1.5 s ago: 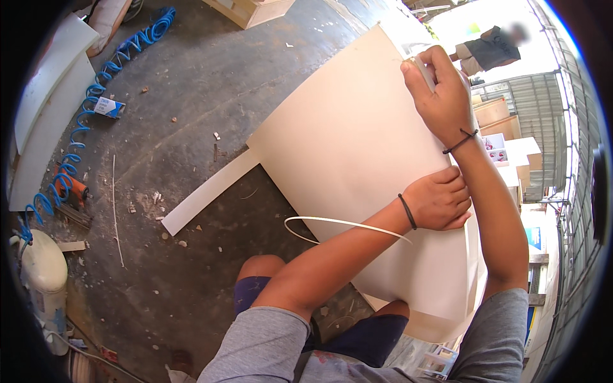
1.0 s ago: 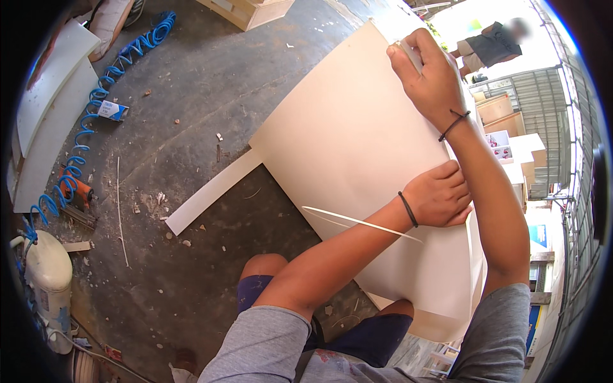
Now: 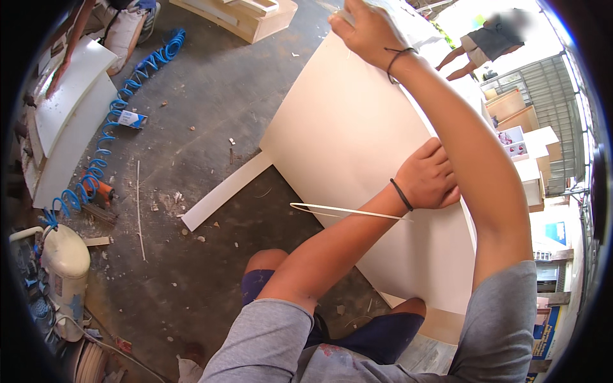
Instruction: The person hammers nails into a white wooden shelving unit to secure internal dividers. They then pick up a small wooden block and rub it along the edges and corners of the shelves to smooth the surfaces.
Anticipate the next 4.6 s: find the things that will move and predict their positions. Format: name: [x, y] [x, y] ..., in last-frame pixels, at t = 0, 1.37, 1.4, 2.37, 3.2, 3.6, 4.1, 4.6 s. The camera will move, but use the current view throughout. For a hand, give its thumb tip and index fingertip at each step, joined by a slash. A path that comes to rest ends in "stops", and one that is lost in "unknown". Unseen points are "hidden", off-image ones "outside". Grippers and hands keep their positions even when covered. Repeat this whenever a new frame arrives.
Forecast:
small wooden edge-trimming block: [346, 16] [494, 276] [494, 275] [472, 285] [463, 267] [502, 224] [496, 147] hidden
left hand: [459, 184]/[462, 166] [435, 150]/[424, 147] [435, 152]/[424, 148] [425, 204]/[416, 204] [408, 42]/[397, 31] [390, 47]/[370, 38] [390, 41]/[378, 36] [393, 42]/[382, 35]
right hand: [333, 17]/[349, 14] [491, 278]/[495, 277] [490, 277]/[495, 276] [470, 288]/[474, 282] [470, 261]/[466, 260] [511, 226]/[501, 219] [504, 143]/[493, 144] [475, 111]/[479, 120]

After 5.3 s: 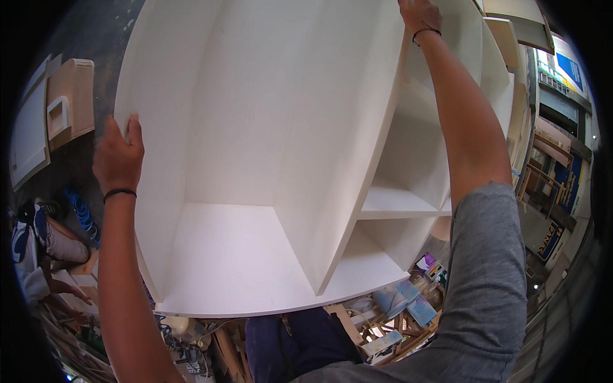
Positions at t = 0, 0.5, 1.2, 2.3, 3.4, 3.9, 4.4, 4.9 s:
small wooden edge-trimming block: hidden hidden hidden [399, 64] [367, 179] [342, 243] [341, 249] [327, 275]
left hand: [135, 116]/[120, 126] [133, 111]/[118, 123] [133, 106]/[117, 119] [135, 103]/[119, 116] [141, 91]/[125, 96] [141, 88]/[124, 88] [142, 83]/[124, 79] [141, 79]/[123, 73]
right hand: outside [402, 9]/[413, 10] [401, 21]/[414, 23] [392, 60]/[405, 60] [359, 179]/[370, 179] [336, 242]/[346, 238] [334, 253]/[343, 249] [323, 278]/[330, 276]

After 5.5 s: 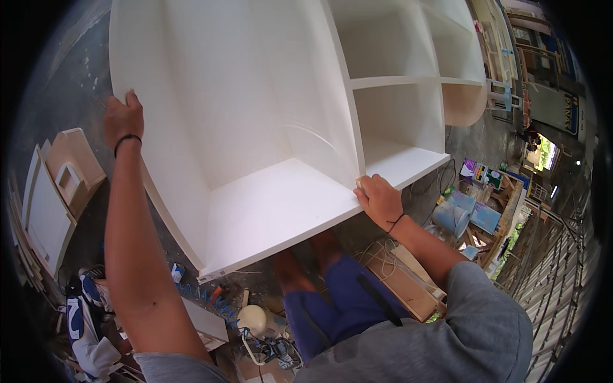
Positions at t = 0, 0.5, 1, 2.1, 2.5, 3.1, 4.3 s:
small wooden edge-trimming block: [361, 184] [359, 188] [342, 122] hidden hidden [308, 11] outside
left hand: [130, 91]/[119, 105] [129, 101]/[119, 116] [132, 104]/[121, 118] [150, 98]/[139, 102] [151, 102]/[139, 104] unknown
right hand: [357, 191]/[365, 186] [355, 194]/[361, 188] [330, 132]/[335, 112] [271, 219]/[272, 207] [272, 216]/[275, 198] [287, 7]/[302, 8] outside

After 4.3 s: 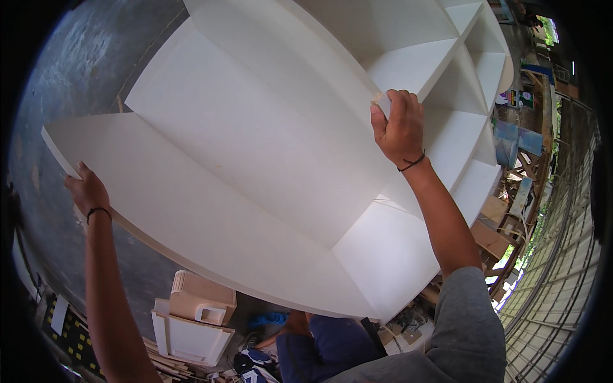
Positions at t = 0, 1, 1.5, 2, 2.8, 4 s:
small wooden edge-trimming block: [382, 103] [366, 86] [347, 67] [309, 33] outside hidden
left hand: [80, 162]/[71, 175] [82, 168]/[75, 178] [85, 168]/[75, 179] [88, 171]/[80, 181] [59, 133]/[54, 146] [65, 133]/[62, 144]
right hand: [372, 108]/[387, 94] [357, 92]/[371, 78] [338, 73]/[353, 58] [302, 39]/[316, 25] outside unknown

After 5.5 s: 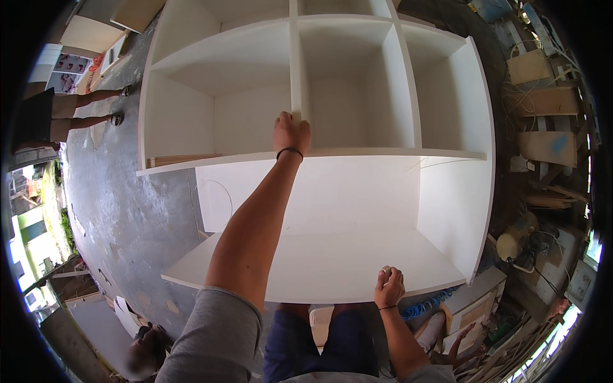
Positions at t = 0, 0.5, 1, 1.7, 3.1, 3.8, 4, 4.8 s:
small wooden edge-trimming block: [386, 273] [384, 274] [397, 274] [310, 41] [309, 36] [311, 45] [311, 47] [309, 85]
left hand: [303, 121]/[291, 118] [300, 123]/[288, 121] [195, 132]/[191, 140] [190, 146]/[188, 150] [188, 148]/[187, 152] [188, 146]/[186, 150] stops
right hand: [381, 272]/[390, 270] [381, 274]/[390, 268] [401, 268]/[404, 265] [298, 48]/[318, 36] [302, 36]/[308, 25] [304, 45]/[310, 35] [304, 48]/[312, 38] [302, 90]/[312, 82]

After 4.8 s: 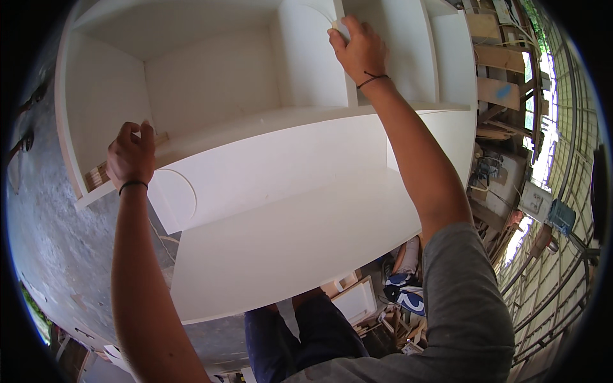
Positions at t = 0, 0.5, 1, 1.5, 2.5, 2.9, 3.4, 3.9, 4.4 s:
small wooden edge-trimming block: [341, 29] [349, 76] [352, 90] [363, 25] [332, 1] outside outside outside outside
left hand: [146, 124]/[140, 132] [146, 118]/[139, 127] [147, 119]/[138, 124] [149, 127]/[142, 132] [157, 141]/[151, 147] [157, 143]/[151, 149] [156, 144]/[150, 149] [157, 145]/[151, 148] [155, 141]/[148, 144]
right hand: [331, 33]/[343, 25] [340, 79]/[352, 73] [343, 94]/[354, 85] [355, 31]/[366, 23] [325, 3]/outside outside outside outside outside

